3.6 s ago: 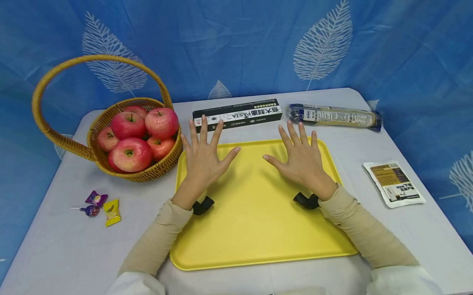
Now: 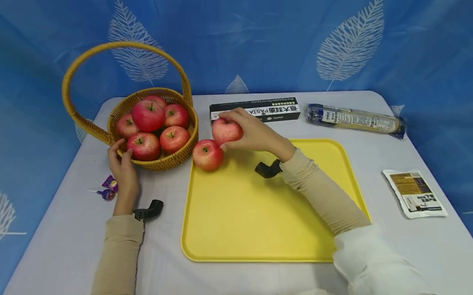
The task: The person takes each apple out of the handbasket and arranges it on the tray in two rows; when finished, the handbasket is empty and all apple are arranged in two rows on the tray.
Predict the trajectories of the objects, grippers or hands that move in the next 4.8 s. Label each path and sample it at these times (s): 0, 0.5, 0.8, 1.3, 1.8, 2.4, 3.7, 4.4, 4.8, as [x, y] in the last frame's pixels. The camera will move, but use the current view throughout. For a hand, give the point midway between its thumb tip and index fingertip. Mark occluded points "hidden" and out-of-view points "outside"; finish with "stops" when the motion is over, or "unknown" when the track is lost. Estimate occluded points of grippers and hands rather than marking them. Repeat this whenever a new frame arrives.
red apple: [227, 132] [253, 157] stops
red apple: [174, 139] [174, 139] [174, 139] [169, 140] [163, 128] [295, 137] [296, 155] stops
right hand: [222, 132] [247, 155] [216, 142] [159, 137] [159, 128] [288, 139] [211, 123] [141, 110] [142, 113]

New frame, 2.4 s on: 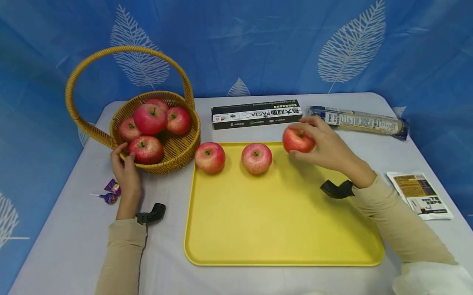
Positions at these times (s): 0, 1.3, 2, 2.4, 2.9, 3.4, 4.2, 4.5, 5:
red apple: [299, 140] [300, 159] stops
red apple: [149, 119] [149, 119] [146, 118] [146, 119] [282, 112] [343, 159] stops
right hand: [290, 142] [214, 127] [143, 114] [144, 117] [277, 115] [340, 159] [226, 125] [152, 122] [137, 145]

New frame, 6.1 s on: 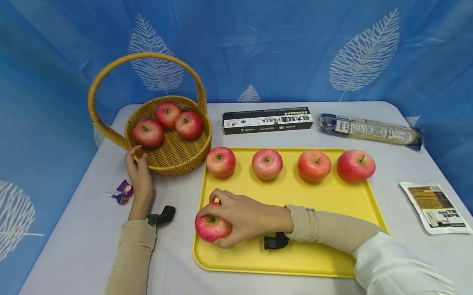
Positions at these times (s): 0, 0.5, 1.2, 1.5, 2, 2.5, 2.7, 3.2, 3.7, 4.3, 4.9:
red apple: [188, 125] [188, 125] [186, 126] [184, 125] [176, 140] [260, 196] [273, 214] [265, 219] stops
right hand: [208, 231] [201, 171] [179, 110] [178, 122] [171, 139] [253, 206] [268, 223] [265, 205] [196, 131] [161, 108] [165, 120]

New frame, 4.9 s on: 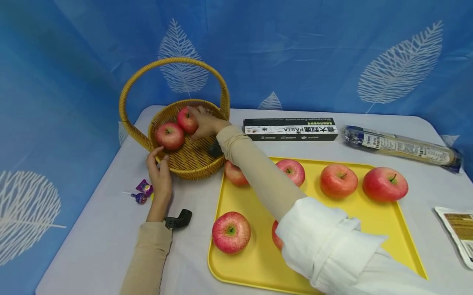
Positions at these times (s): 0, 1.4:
red apple: [188, 120] [201, 140]
right hand: [189, 122] [202, 141]

